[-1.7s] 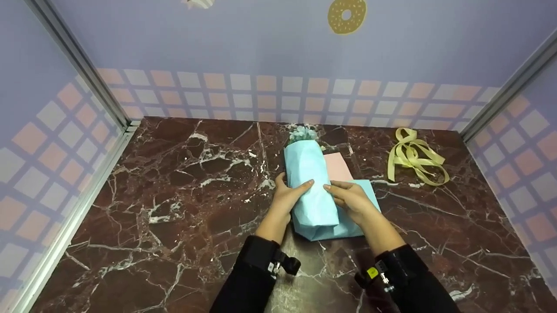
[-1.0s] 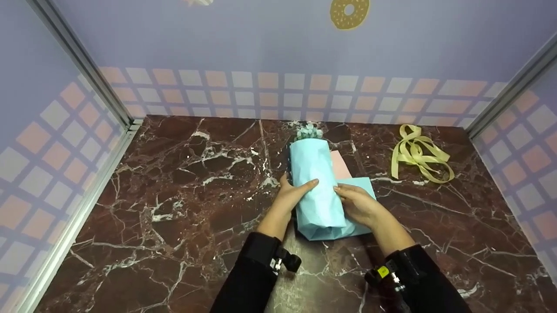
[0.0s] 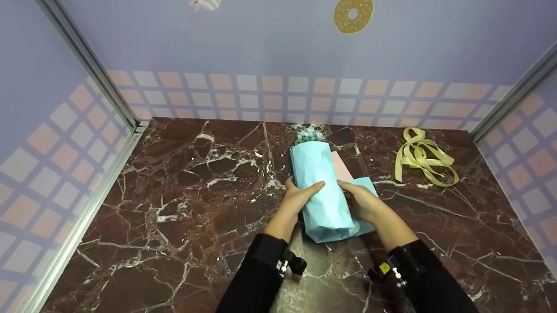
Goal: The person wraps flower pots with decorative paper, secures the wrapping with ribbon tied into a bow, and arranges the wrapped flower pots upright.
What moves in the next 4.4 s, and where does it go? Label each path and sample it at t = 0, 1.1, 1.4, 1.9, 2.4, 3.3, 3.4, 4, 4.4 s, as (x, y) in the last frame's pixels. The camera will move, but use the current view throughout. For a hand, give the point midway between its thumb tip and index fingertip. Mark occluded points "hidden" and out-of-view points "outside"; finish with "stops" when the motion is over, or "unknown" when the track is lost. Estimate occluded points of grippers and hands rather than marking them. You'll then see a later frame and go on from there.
left hand: (302, 175) (294, 175) (302, 167) (331, 176) (336, 183) stops
right hand: (330, 183) (331, 176) (328, 181) (328, 184) (329, 189) (372, 181) (377, 182) (375, 218) (373, 218)

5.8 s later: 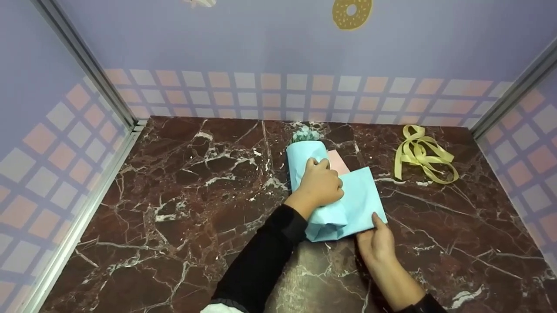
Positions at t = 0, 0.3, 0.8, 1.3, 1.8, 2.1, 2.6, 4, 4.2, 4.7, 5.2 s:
flower pot wrapped in light blue paper: (320, 187) (319, 187) (319, 186) (315, 186) (311, 187) stops
left hand: (333, 185) (333, 185) (335, 172) (328, 164) (323, 156) (318, 159) (318, 159) (317, 154) (316, 154) (308, 154) (287, 164)
right hand: (368, 204) (367, 202) (356, 198) (343, 198) (328, 199) (323, 201) (324, 207) (337, 175) (329, 173) (315, 170) (313, 171)

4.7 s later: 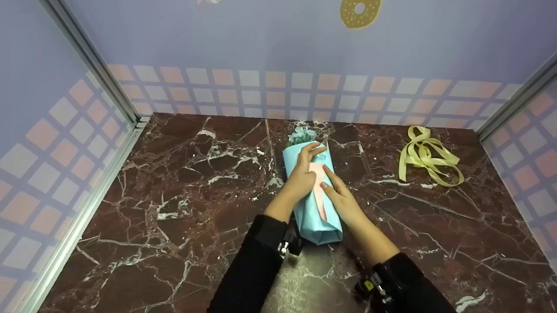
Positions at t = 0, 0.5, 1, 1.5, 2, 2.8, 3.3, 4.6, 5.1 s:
left hand: (313, 155) (291, 164) (292, 173) (290, 172) (301, 176) (296, 176) (304, 178) stops
right hand: (319, 171) (317, 172) (318, 174) (329, 179) (333, 181) (329, 182) (334, 181) (333, 181) (345, 178)

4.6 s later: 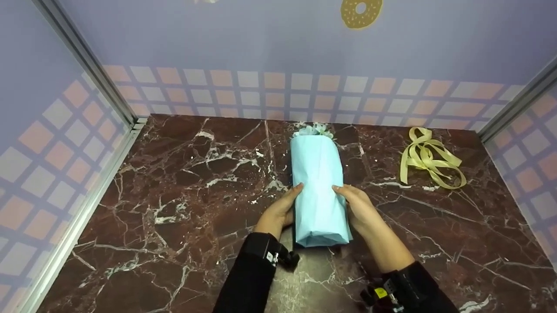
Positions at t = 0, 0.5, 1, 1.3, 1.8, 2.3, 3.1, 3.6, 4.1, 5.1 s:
left hand: (302, 181) (303, 182) (302, 183) (299, 183) (300, 183) (301, 184) (301, 185) (301, 184) (300, 185) (314, 179)
right hand: (334, 184) (345, 181) (367, 185) (378, 185) (394, 178) (390, 182) (356, 181) (346, 175) (344, 171) (324, 184)

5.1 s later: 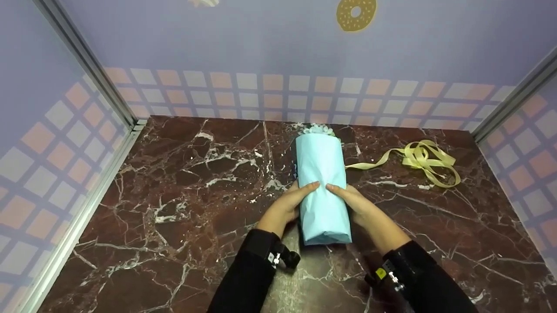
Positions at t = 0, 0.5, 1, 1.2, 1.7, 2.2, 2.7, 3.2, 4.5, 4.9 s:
yellow ribbon: (421, 160) (422, 159) (422, 159) (422, 159) (421, 159) (418, 162) (417, 162) (417, 163) (294, 176) (293, 176)
left hand: (311, 177) (310, 175) (302, 180) (304, 189) (307, 194) (294, 190) (298, 192) (287, 187) (194, 141) (258, 154)

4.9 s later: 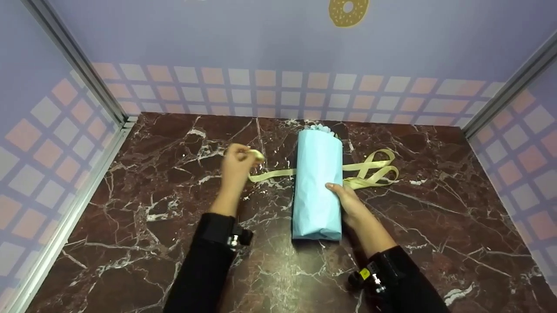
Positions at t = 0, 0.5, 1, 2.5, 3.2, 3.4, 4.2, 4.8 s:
flower pot wrapped in light blue paper: (319, 183) (311, 184) (298, 177) (318, 174) (306, 178) stops
yellow ribbon: (285, 173) (355, 172) (356, 171) (353, 164) (350, 170) stops
left hand: (250, 151) (269, 168) (263, 173) (285, 164) (274, 172) (272, 172) (261, 172) (215, 173)
right hand: (323, 182) (314, 178) (304, 170) (322, 166) (309, 169) stops

